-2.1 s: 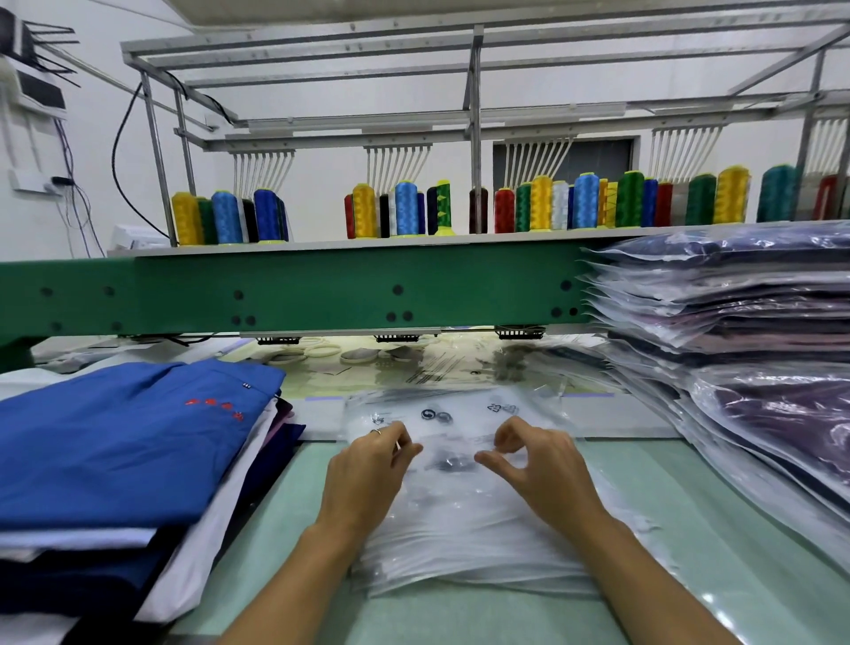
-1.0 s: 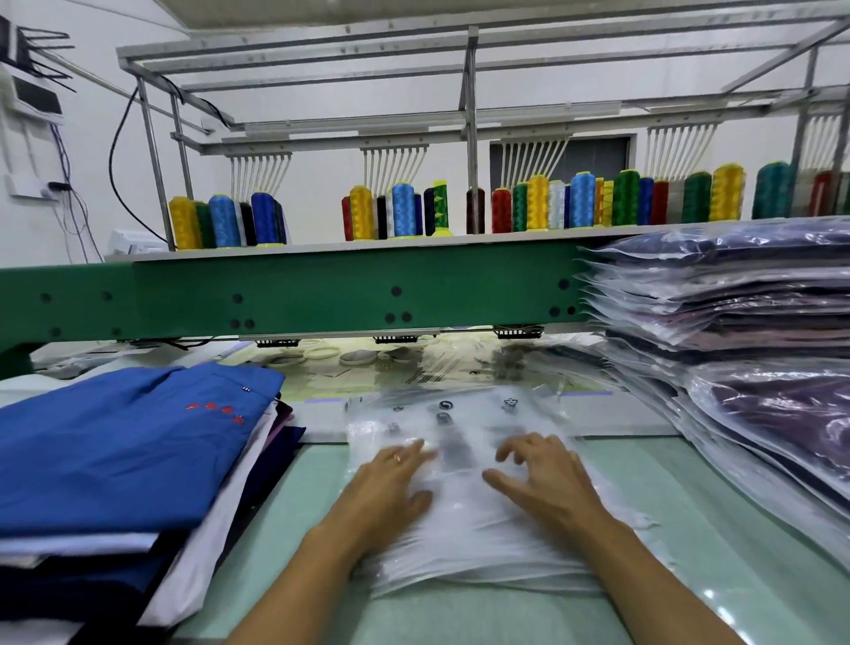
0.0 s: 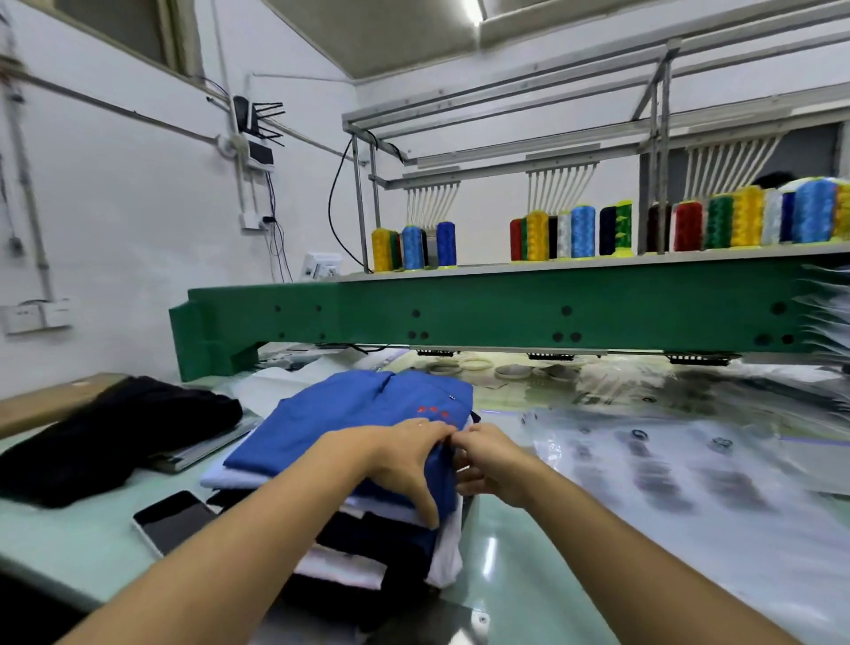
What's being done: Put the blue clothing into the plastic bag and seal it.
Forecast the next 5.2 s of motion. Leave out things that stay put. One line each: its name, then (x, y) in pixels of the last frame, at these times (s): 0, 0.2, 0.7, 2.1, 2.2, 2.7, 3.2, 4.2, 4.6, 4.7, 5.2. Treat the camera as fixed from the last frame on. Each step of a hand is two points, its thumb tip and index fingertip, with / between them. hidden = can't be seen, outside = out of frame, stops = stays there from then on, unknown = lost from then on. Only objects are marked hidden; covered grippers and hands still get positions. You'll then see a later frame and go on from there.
blue garment with red embroidery: (352, 415) (346, 414) (353, 405) (393, 444) (393, 443) (395, 444) (419, 433) (753, 492) (817, 523) (812, 522) (803, 501)
clear plastic zip bag: (684, 512) (684, 512) (684, 512) (684, 512) (684, 512) (684, 512) (684, 512) (684, 512) (678, 528) (684, 530) (673, 526)
left hand: (439, 519)/(451, 455) (430, 465)/(428, 447) (400, 451)/(408, 421) (369, 400)/(344, 402) (367, 400)/(349, 400) (399, 376)/(381, 385) (415, 348)/(426, 361) (663, 461)/(650, 447) (637, 503)/(629, 506) (638, 509)/(612, 492) (599, 469)/(630, 482)
right hand: (451, 448)/(452, 451) (445, 438)/(450, 436) (410, 391)/(431, 395) (421, 394)/(415, 400) (421, 393)/(415, 399) (424, 405)/(422, 394) (455, 365)/(436, 378) (772, 424)/(768, 410) (828, 447)/(821, 431) (825, 446)/(817, 428) (814, 425)/(808, 403)

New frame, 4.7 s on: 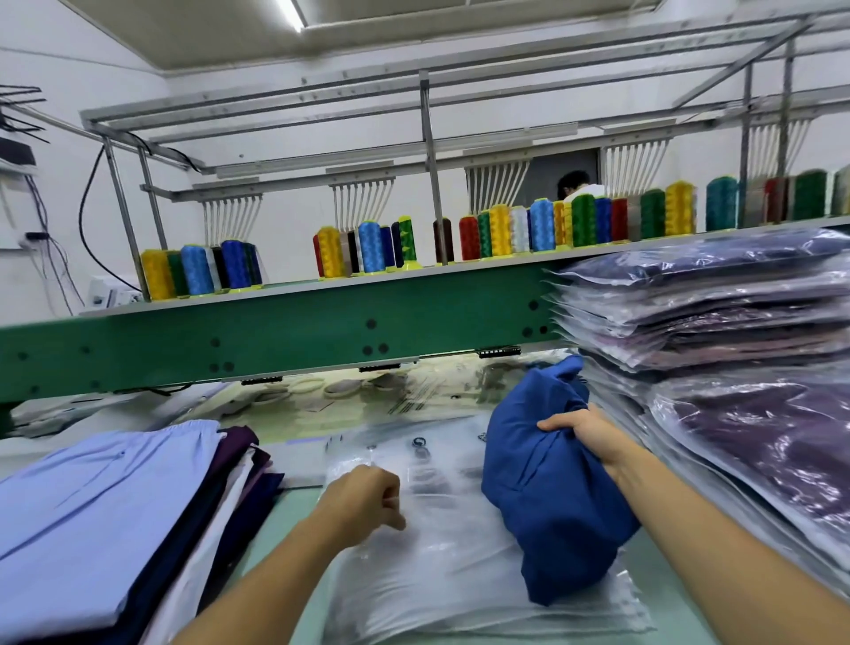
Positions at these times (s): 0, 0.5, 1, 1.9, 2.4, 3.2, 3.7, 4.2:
blue garment with red embroidery: (552, 485) (545, 468) (469, 478) (444, 498) (532, 428) (510, 449) (477, 499) (454, 526)
clear plastic zip bag: (452, 525) (447, 524) (434, 519) (439, 509) (450, 511) (456, 528) (431, 512) (449, 473)
left hand: (405, 520)/(378, 511) (373, 488)/(402, 494) (417, 466)/(405, 459) (416, 421)/(434, 414) (364, 481)/(393, 469) (427, 490)/(430, 462) (409, 450)/(423, 441) (435, 393)/(456, 385)
right hand: (535, 427)/(534, 411) (527, 411)/(528, 391) (477, 460)/(441, 456) (466, 486)/(423, 470) (524, 376)/(515, 384) (537, 423)/(540, 429) (468, 465)/(437, 451) (432, 506)/(423, 499)

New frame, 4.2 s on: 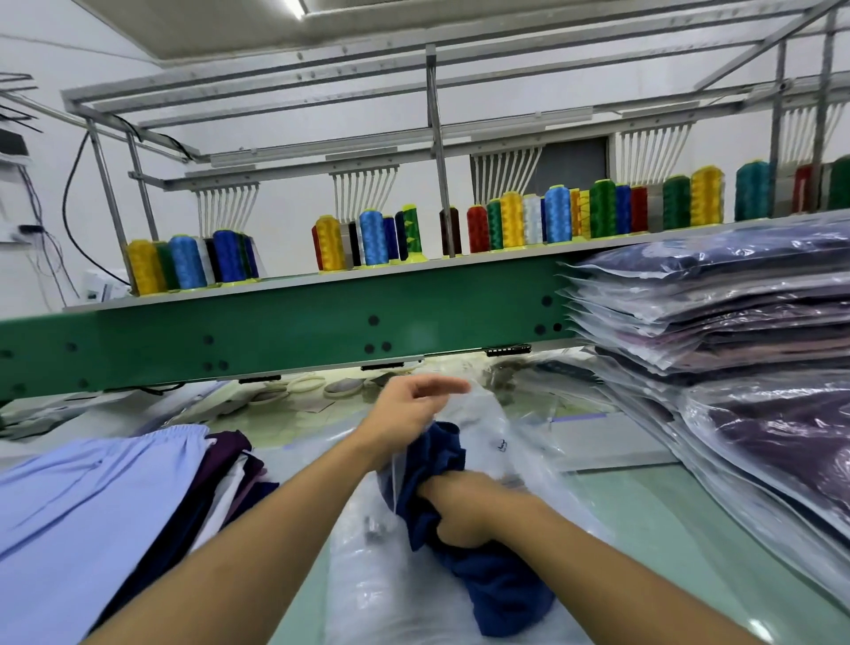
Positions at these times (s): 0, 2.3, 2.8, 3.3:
blue garment with red embroidery: (465, 548) hidden (445, 502) (429, 488)
clear plastic zip bag: (458, 485) (437, 470) (428, 483) (419, 476)
left hand: (444, 398)/(467, 390) (399, 517)/(422, 441) (388, 511)/(407, 432) (383, 516)/(395, 433)

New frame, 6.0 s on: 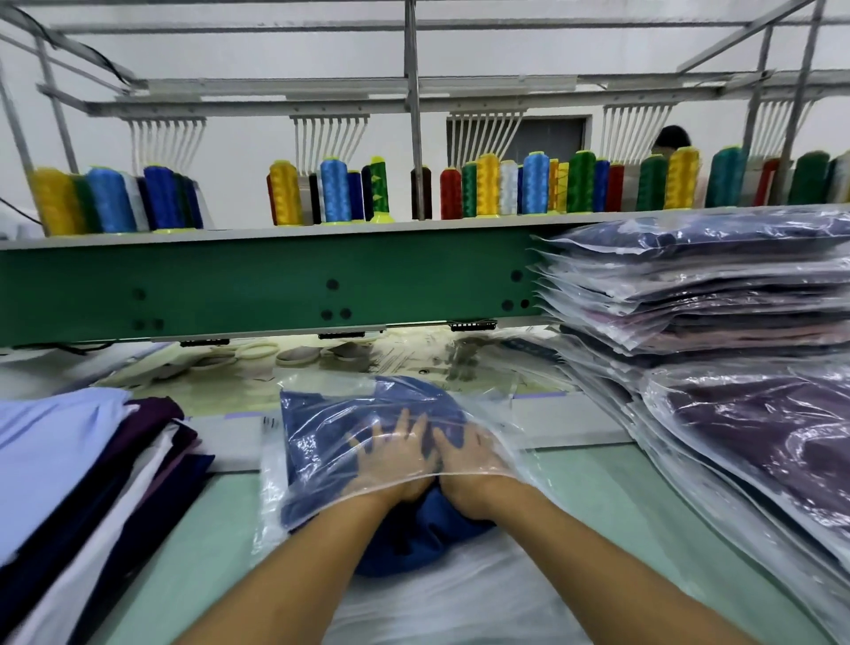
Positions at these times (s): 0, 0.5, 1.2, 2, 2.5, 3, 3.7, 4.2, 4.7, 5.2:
blue garment with red embroidery: (385, 465) (364, 465) (360, 489) (359, 504) (369, 522) (390, 525) (399, 515) (382, 507) stops
clear plastic zip bag: (392, 452) (372, 465) (360, 489) (359, 504) (369, 522) (390, 519) (399, 510) (382, 504) (381, 514) (386, 511)
left hand: (452, 434)/(416, 422) (401, 507)/(379, 472) (293, 569)/(300, 520) (230, 581)/(230, 590) (232, 596)/(221, 616) (342, 418)/(342, 391) (355, 424)/(321, 410) (346, 458)/(327, 418) (334, 543)/(313, 520) (344, 614)/(330, 596)
right hand: (448, 467)/(440, 422) (411, 514)/(414, 479) (459, 539)/(467, 523) (524, 528)/(507, 550) (500, 547)/(513, 581) (403, 400)/(403, 381) (408, 418)/(430, 396) (391, 454)/(393, 410) (389, 559)/(401, 502) (367, 594)/(377, 549)

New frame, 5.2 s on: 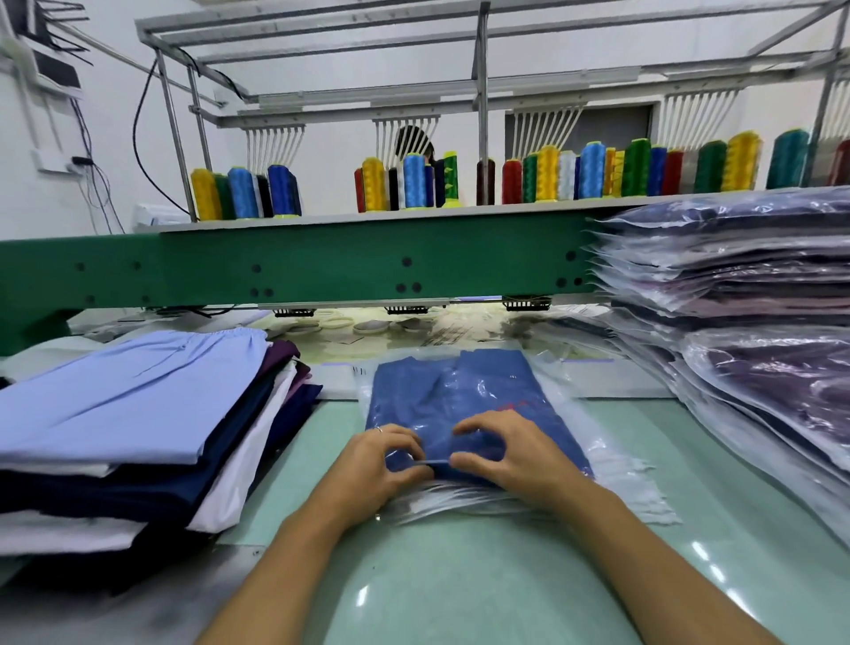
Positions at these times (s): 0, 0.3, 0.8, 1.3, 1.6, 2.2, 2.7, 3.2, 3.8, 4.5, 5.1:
blue garment with red embroidery: (465, 410) (464, 409) (470, 409) (468, 405) (469, 409) (474, 410) (461, 407) (439, 397) (429, 396) (446, 392) (477, 350)
clear plastic zip bag: (465, 410) (464, 409) (470, 409) (468, 405) (469, 409) (474, 410) (461, 407) (440, 395) (429, 393) (446, 389) (478, 347)
left hand: (435, 474)/(425, 463) (419, 455)/(396, 453) (390, 434)/(377, 431) (391, 433)/(388, 432) (369, 400)/(371, 396) (363, 398)/(371, 398) (345, 395)/(352, 399) (325, 399)/(332, 401) (298, 409)/(303, 411) (430, 401)/(407, 404) (432, 316)/(445, 279)
right hand: (453, 458)/(457, 438) (458, 457)/(471, 450) (458, 455)/(471, 442) (488, 442)/(478, 437) (424, 438)/(425, 432) (366, 389)/(375, 391) (423, 406)/(432, 414) (500, 426)/(505, 430) (533, 425)/(537, 425) (519, 421)/(523, 427) (548, 371)/(548, 385)

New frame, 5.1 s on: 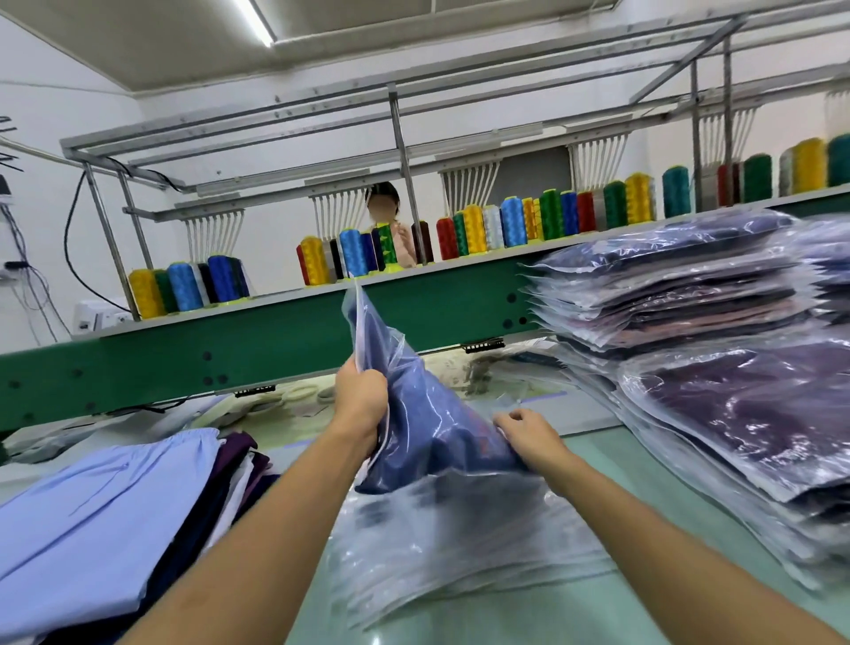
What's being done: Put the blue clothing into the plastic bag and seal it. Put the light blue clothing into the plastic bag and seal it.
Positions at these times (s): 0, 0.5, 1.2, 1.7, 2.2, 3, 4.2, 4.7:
blue garment with red embroidery: (425, 419) (462, 370) (712, 391) (792, 411) (802, 408) (808, 410) (677, 390) (677, 390)
clear plastic zip bag: (425, 415) (462, 367) (703, 390) (783, 410) (802, 408) (808, 410) (675, 391) (675, 391)
clear plastic zip bag: (458, 525) (458, 525) (458, 525) (458, 525) (458, 525) (458, 525) (429, 506) (437, 500)
left hand: (375, 395)/(384, 356) (413, 347)/(426, 318) (605, 377)/(606, 366) (657, 381)/(627, 349) (804, 383)/(729, 357) (802, 400)/(757, 372) (430, 506)/(415, 484) (395, 503)/(386, 499)
right hand: (497, 425)/(499, 439) (519, 381)/(521, 385) (760, 349)/(788, 306) outside (783, 355)/(783, 336) (836, 371)/(834, 361) (451, 493)/(459, 490) (501, 466)/(506, 454)

